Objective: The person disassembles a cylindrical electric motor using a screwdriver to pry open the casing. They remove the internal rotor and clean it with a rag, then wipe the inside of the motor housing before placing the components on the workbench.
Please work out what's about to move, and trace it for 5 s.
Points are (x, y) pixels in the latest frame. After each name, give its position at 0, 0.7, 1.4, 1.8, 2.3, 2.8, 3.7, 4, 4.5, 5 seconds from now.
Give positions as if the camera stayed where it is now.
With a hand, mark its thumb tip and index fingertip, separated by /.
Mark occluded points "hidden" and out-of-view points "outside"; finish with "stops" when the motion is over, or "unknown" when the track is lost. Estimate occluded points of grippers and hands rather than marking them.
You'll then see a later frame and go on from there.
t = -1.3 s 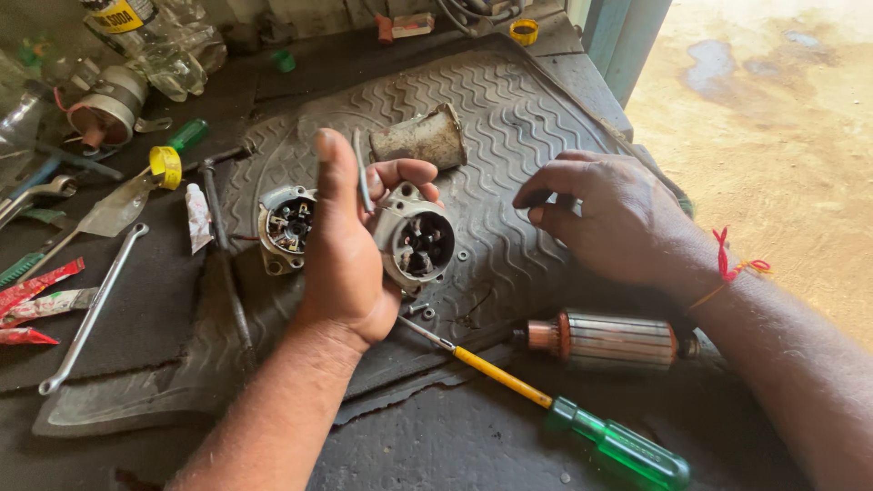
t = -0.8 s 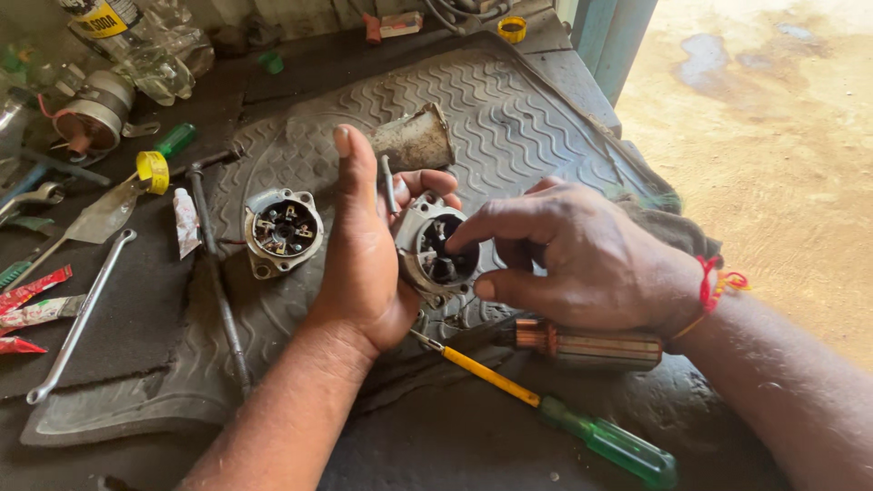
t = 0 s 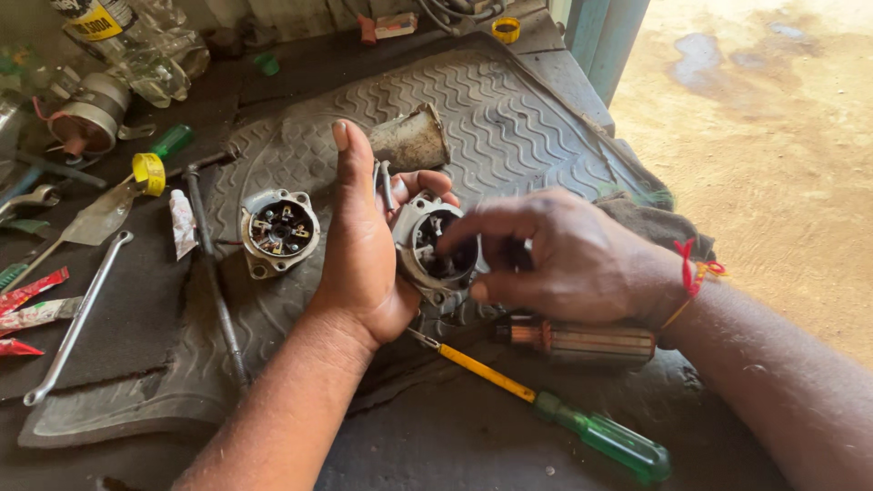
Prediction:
round metal motor end cap with brushes: (436, 247) (432, 232) (377, 237) (378, 248) (383, 241) (391, 253) (408, 250) (409, 250) (412, 253) (416, 253)
motor rotor with copper commutator: (589, 338) (589, 338) (579, 320) (490, 176) (499, 163) stops
screwdriver with green handle and yellow shaft: (540, 400) (540, 400) (540, 400) (540, 400) (540, 400) (594, 328) (580, 316) (580, 315) (584, 315) (575, 297)
left hand: (331, 132)/(433, 187) (341, 147)/(430, 173) (266, 126)/(379, 177) (274, 133)/(389, 187) (274, 129)/(386, 180) (323, 134)/(403, 199) (385, 146)/(416, 206) (390, 144)/(418, 206) (397, 146)/(421, 208) (406, 149)/(423, 208)
right hand: (481, 293)/(440, 247) (481, 275)/(450, 226) (560, 381)/(520, 276) (480, 221)/(474, 135) (516, 449)/(525, 334) (617, 357)/(603, 313) (592, 339)/(582, 296) (588, 340)/(579, 294) (599, 338)/(583, 294) (590, 326)/(571, 277)

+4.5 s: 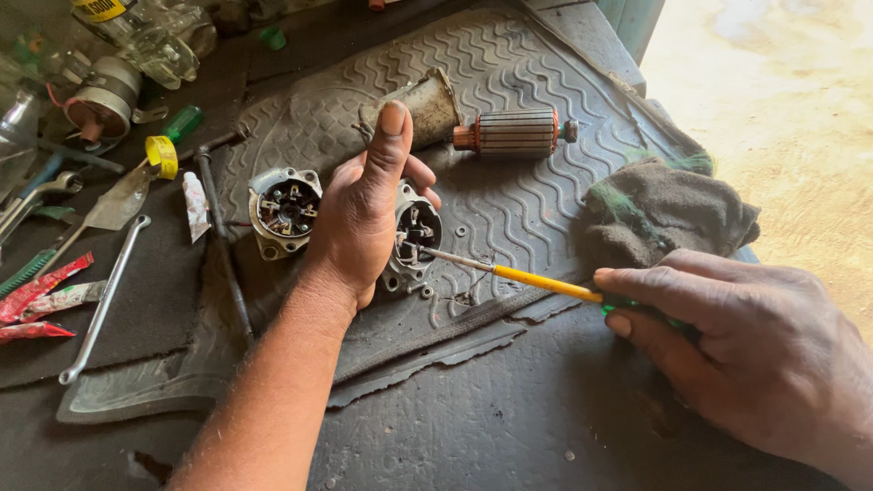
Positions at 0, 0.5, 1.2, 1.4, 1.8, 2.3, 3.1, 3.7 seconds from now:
round metal motor end cap with brushes: (413, 236) (417, 235) (404, 229) (398, 225) (399, 228) (408, 230) (414, 240) (406, 243)
screwdriver with green handle and yellow shaft: (603, 299) (593, 279) (601, 284) (608, 259) (573, 245) (579, 242) (551, 234) (575, 250)
left hand: (387, 119)/(425, 187) (398, 122)/(426, 188) (352, 101)/(422, 177) (352, 98)/(417, 173) (353, 105)/(418, 178) (363, 108)/(426, 180) (379, 106)/(432, 190) (368, 118)/(427, 186)
right hand: (620, 323)/(602, 276) (609, 311)/(589, 258) (596, 306)/(590, 271) (608, 291)/(599, 233) (584, 277)/(574, 233) (588, 279)/(583, 231) (568, 303)/(582, 256) (575, 276)/(576, 246)

